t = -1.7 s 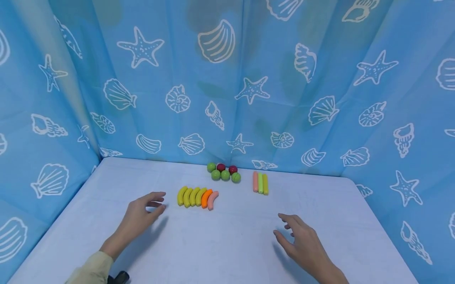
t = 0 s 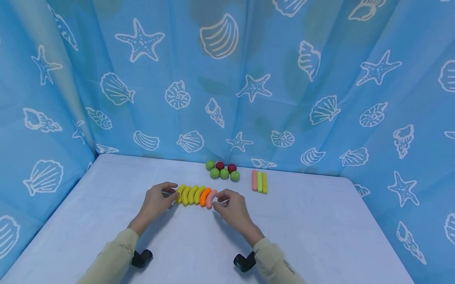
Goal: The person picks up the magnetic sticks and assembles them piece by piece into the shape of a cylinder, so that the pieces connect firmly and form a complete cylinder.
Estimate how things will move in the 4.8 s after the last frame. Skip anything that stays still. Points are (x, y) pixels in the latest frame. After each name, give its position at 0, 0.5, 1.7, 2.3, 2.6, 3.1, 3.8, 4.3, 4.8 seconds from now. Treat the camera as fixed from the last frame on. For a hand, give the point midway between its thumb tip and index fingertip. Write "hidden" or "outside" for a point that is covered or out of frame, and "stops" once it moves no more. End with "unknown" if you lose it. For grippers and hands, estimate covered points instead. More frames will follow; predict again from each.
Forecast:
yellow curved magnetic stick: (180, 192) (180, 192) (180, 192) (180, 192) (180, 192) (180, 192) (180, 192) (180, 192) (168, 188)
right hand: (218, 197) (213, 196) (203, 197) (217, 191) (228, 185) (237, 178) (240, 173) stops

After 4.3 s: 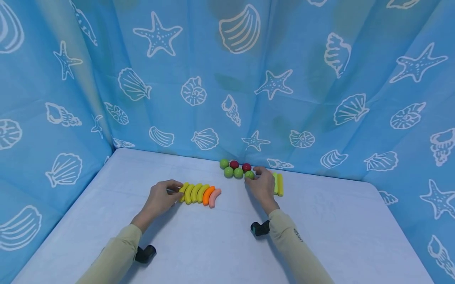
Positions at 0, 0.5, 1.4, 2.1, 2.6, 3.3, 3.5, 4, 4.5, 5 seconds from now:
yellow curved magnetic stick: (183, 190) (183, 191) (184, 191) (183, 193) (180, 196) (177, 203) (177, 206) (178, 214) (181, 219) (188, 223)
green magnetic ball: (250, 175) (250, 175) (251, 180) (250, 183) (248, 188) (247, 195) (248, 196) (249, 202) (248, 209) (244, 215)
left hand: (189, 188) (189, 188) (188, 188) (186, 189) (185, 192) (183, 197) (183, 199) (184, 205) (186, 210) (194, 213)
right hand: (252, 172) (251, 173) (252, 176) (251, 180) (250, 184) (248, 191) (249, 193) (249, 198) (248, 205) (243, 210)

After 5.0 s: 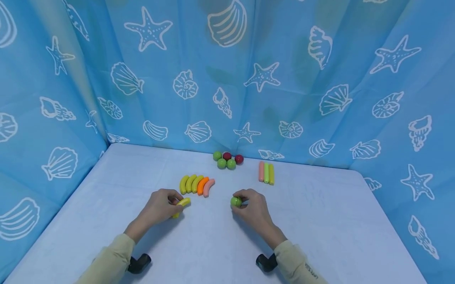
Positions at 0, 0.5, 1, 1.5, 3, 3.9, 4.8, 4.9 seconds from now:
yellow curved magnetic stick: (181, 205) (189, 208) (196, 211) (204, 212) (211, 218) (208, 223) (201, 224) (199, 224)
green magnetic ball: (236, 202) (231, 209) (230, 211) (229, 212) (226, 213) (222, 213) (214, 213) (213, 213)
left hand: (188, 202) (196, 205) (202, 208) (211, 210) (219, 213) (219, 213) (212, 214) (211, 214)
right hand: (236, 198) (231, 205) (230, 207) (229, 208) (226, 209) (223, 210) (220, 205) (221, 201)

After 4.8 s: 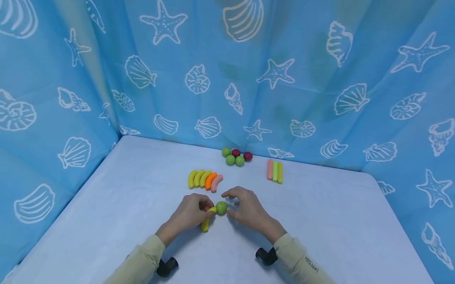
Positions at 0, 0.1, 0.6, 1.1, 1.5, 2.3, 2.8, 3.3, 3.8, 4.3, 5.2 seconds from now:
pink curved magnetic stick: (215, 182) (215, 182) (215, 182) (215, 182) (215, 184) (213, 187) (213, 187) (213, 187) (215, 187) (219, 188) (233, 190)
right hand: (227, 201) (229, 197) (228, 187) (220, 183) (216, 182) (217, 186) (217, 187) (218, 188) (220, 188) (222, 187) (234, 189)

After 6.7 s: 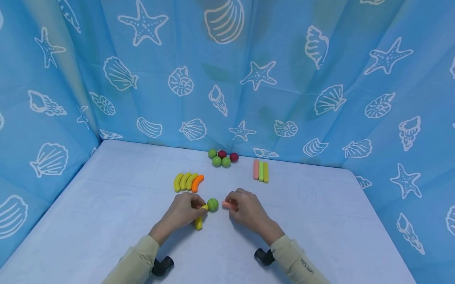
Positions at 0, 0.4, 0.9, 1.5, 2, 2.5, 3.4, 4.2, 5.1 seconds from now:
yellow curved magnetic stick: (200, 218) (201, 218) (203, 219) (203, 220) (204, 223) (204, 226) (204, 232) (203, 233) (198, 233)
green magnetic ball: (213, 204) (213, 204) (212, 204) (212, 204) (210, 206) (209, 205) (205, 215) (204, 216) (196, 212)
pink curved magnetic stick: (228, 205) (226, 206) (226, 206) (226, 204) (224, 205) (221, 205) (215, 205) (216, 206) (212, 206)
left hand: (211, 205) (212, 206) (212, 206) (211, 207) (213, 200) (218, 200) (215, 203) (212, 205) (207, 207)
right hand: (229, 203) (227, 204) (226, 203) (224, 202) (223, 202) (221, 202) (216, 203) (230, 202) (239, 189)

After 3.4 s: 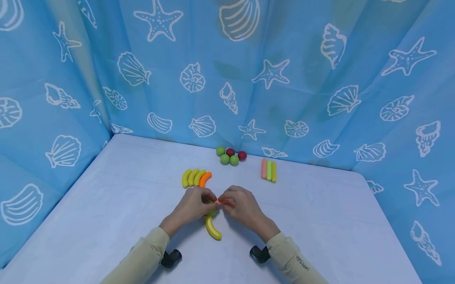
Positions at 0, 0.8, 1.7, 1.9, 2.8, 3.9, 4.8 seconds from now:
green magnetic ball: (212, 212) (211, 214) (203, 209) stops
left hand: (223, 201) (219, 202) (214, 204) stops
right hand: (223, 201) (237, 200) (247, 187) (246, 184) (244, 169) (245, 157) (245, 155)

